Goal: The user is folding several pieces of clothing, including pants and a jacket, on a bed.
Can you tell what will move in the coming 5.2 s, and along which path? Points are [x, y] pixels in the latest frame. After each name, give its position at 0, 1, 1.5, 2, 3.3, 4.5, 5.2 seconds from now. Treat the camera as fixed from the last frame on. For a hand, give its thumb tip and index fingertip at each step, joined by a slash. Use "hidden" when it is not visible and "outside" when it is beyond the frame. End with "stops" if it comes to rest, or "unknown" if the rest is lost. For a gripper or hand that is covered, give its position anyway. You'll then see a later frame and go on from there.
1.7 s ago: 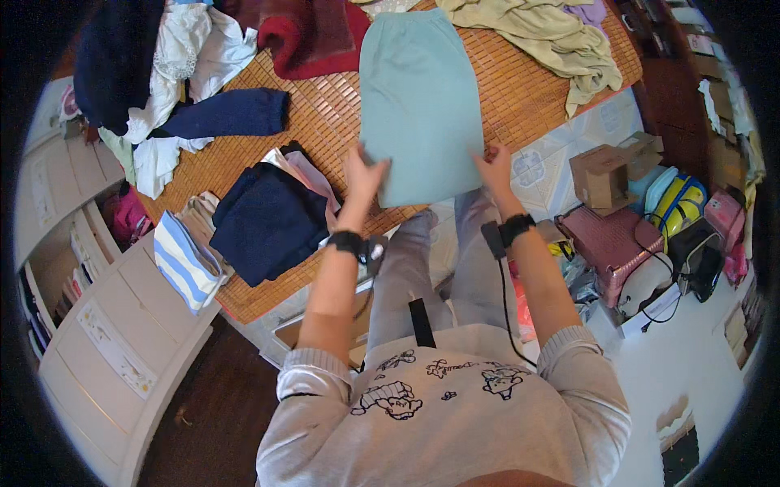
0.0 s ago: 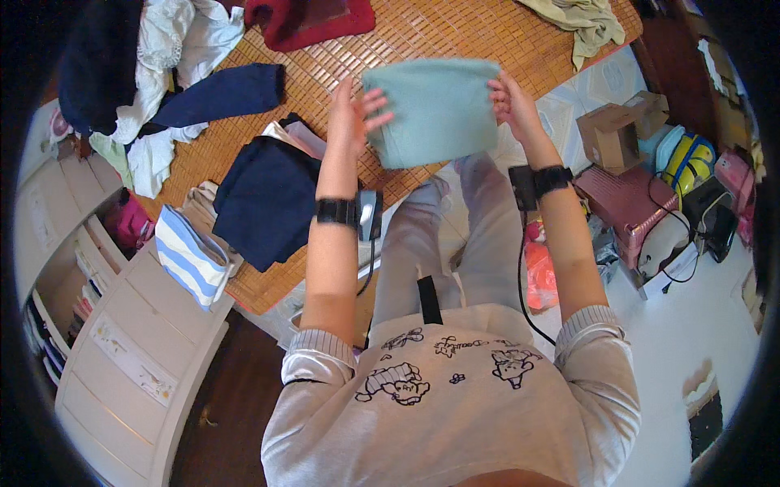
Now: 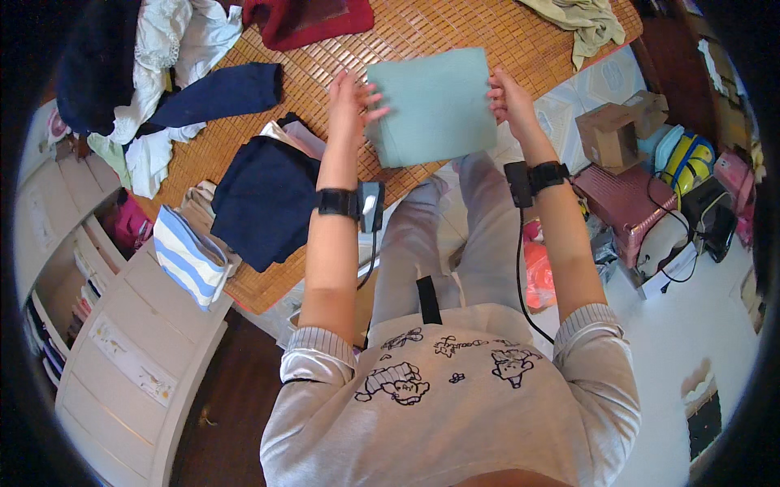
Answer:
light green pants: [431, 107] [421, 116] [425, 118] [429, 122] [258, 208] stops
left hand: [361, 69]/[357, 69] [405, 158]/[411, 161] [413, 147]/[404, 146] [407, 146]/[407, 143] [302, 230]/[292, 231] [284, 207]/[245, 188] [269, 207]/[239, 193]
right hand: [491, 72]/[485, 82] [447, 96]/[450, 76] [452, 105]/[459, 93] [458, 107]/[450, 98] [245, 177]/[224, 150] [290, 216]/[248, 202] [381, 169]/[345, 151]

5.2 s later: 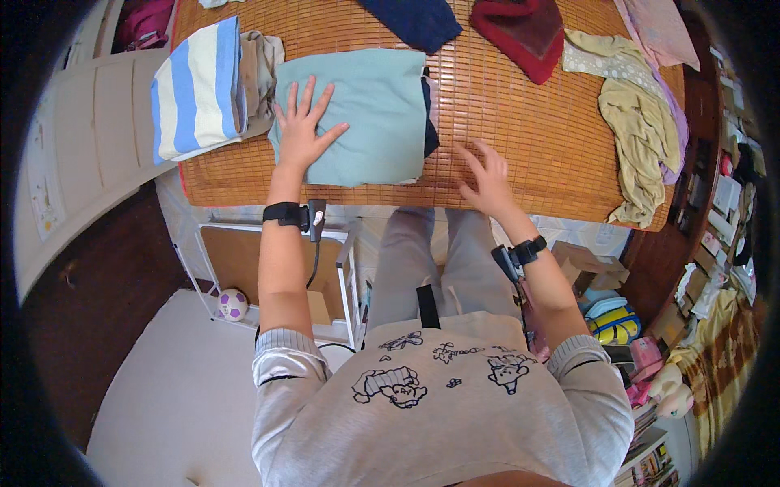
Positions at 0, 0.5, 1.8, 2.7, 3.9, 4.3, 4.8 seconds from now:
light green pants: [353, 117] [353, 117] [353, 117] [353, 117] [387, 132] [372, 128] [324, 126]
stack of folded navy and pink clothes: [429, 119] [429, 119] [429, 119] [429, 119] [319, 118] [309, 116] [275, 114]
folded stack with blue and cream striped top: [205, 89] [205, 89] [205, 89] [209, 74] [201, 49] stops
left hand: [348, 123]/[335, 84] [413, 175]/[419, 155] [267, 157]/[281, 154] [246, 102]/[255, 97] [329, 135]/[325, 125] [326, 136]/[319, 127] [295, 139]/[301, 131]
right hand: [464, 181]/[461, 147] [517, 220]/[513, 205] [412, 138]/[410, 142] [403, 175]/[406, 181] [480, 135]/[466, 137] [445, 157]/[451, 157] [419, 153]/[428, 156]

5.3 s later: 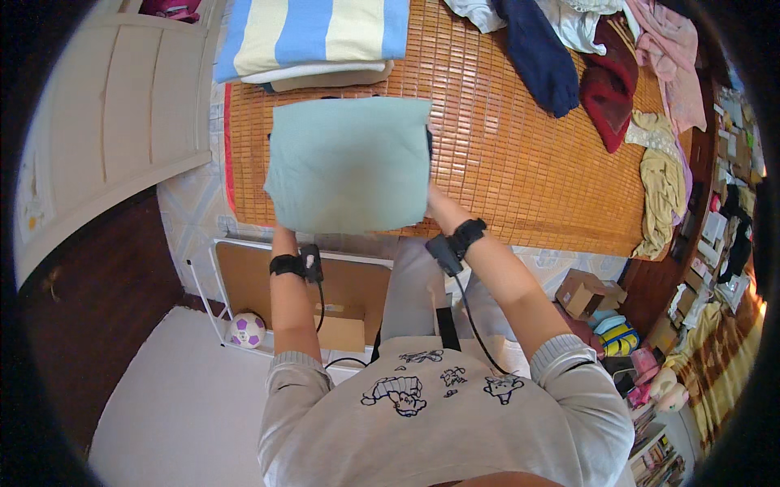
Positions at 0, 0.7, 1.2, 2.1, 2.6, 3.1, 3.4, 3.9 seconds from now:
light green pants: [350, 164] [297, 170] stops
stack of folded navy and pink clothes: [427, 144] [365, 162] stops
left hand: [287, 196]/[297, 192] [253, 234]/[262, 235] [325, 127]/[303, 98] [360, 237]/[362, 235] [420, 271]/[418, 273] [425, 351]/[424, 348] [437, 356]/[434, 351] [454, 363]/[452, 358]
right hand: [423, 174]/[416, 181] [446, 172]/[443, 183] [589, 274]/[583, 272] [590, 259]/[583, 259] [579, 234]/[576, 239] [576, 95]/[569, 92] [572, 48]/[569, 40] [582, 11]/[578, 1]

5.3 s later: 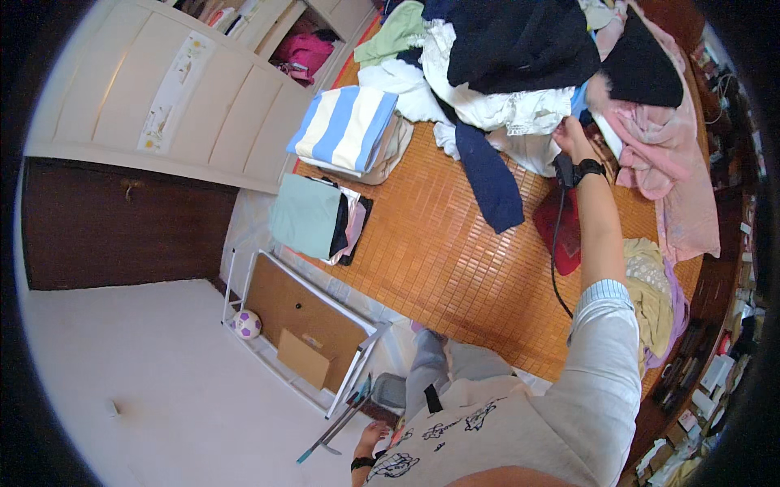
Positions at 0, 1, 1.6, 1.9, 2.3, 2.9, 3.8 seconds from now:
blue and navy jacket with yellow stripe: [490, 178] hidden outside [512, 384] [515, 352] [521, 345] [522, 379]
white lace garment: [500, 103] [500, 103] [500, 103] [500, 103] [529, 210] [556, 178] [545, 147]
left hand: [382, 421]/[386, 419] [380, 347]/[381, 351] [426, 294]/[431, 283] [473, 279]/[478, 279] [501, 230]/[501, 227] [567, 112]/[574, 101] [510, 345]/[543, 335]

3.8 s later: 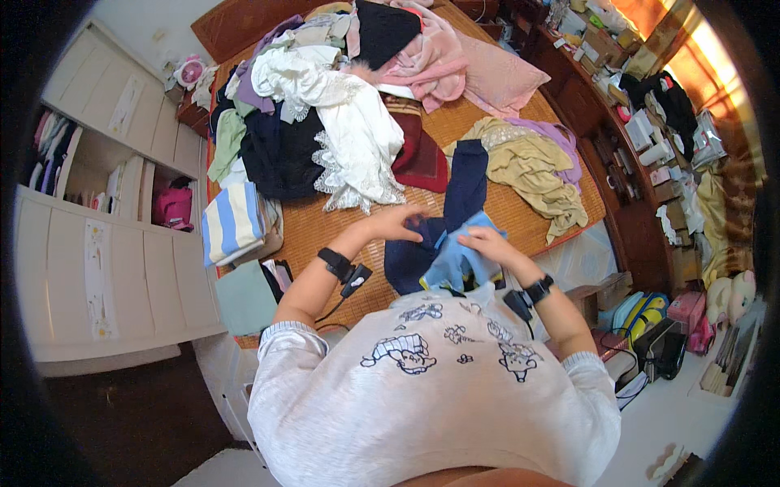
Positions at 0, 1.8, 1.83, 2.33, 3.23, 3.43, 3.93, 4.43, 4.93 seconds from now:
blue and navy jacket with yellow stripe: [448, 243] [369, 289] [366, 290] [380, 280] [449, 262] [461, 270] [462, 264] [463, 244] [420, 219]
left hand: [420, 238]/[433, 214] [321, 260]/[323, 255] [317, 260]/[318, 254] [349, 285]/[350, 281] [418, 257]/[414, 238] [439, 247]/[435, 226] [452, 252]/[451, 230] [420, 236]/[424, 222] [289, 183]/[265, 159]
right hand: [459, 238]/[469, 246] [411, 236]/[400, 224] [411, 237]/[400, 229] [405, 198]/[399, 187] [482, 191]/[480, 179] [499, 201]/[500, 188] [488, 210]/[497, 198] [513, 165]/[517, 154] [584, 114]/[576, 94]

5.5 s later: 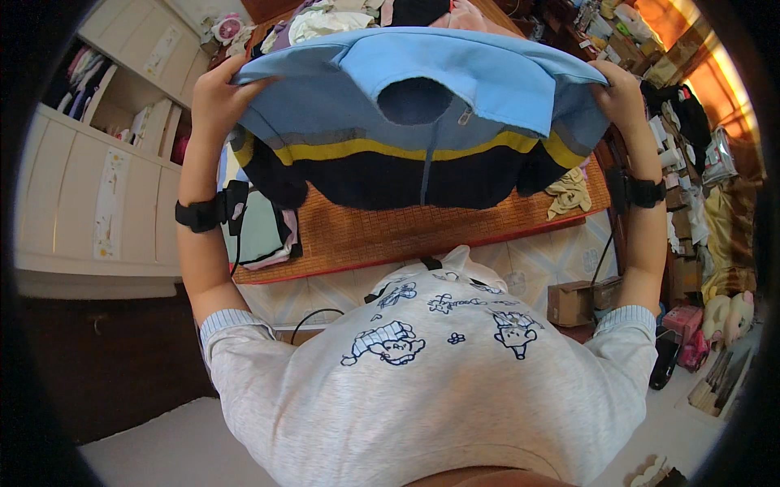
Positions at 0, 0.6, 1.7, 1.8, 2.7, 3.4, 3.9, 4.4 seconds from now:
blue and navy jacket with yellow stripe: [414, 128] [413, 99] [439, 230] [436, 232] [413, 185] [423, 209] [426, 210] [428, 206]
left hand: [275, 73]/[257, 66] [239, 47]/[233, 40] [305, 224]/[305, 218] [307, 237]/[307, 229] [316, 161]/[312, 152] [326, 284]/[340, 289] [331, 291]/[351, 290] [324, 287]/[327, 288]
right hand: [591, 76]/[587, 61] [592, 9]/[590, 7] [593, 174]/[590, 159] [583, 176]/[579, 161] [502, 114]/[495, 101] [427, 228]/[423, 203] [431, 228]/[426, 202] [439, 228]/[430, 202]

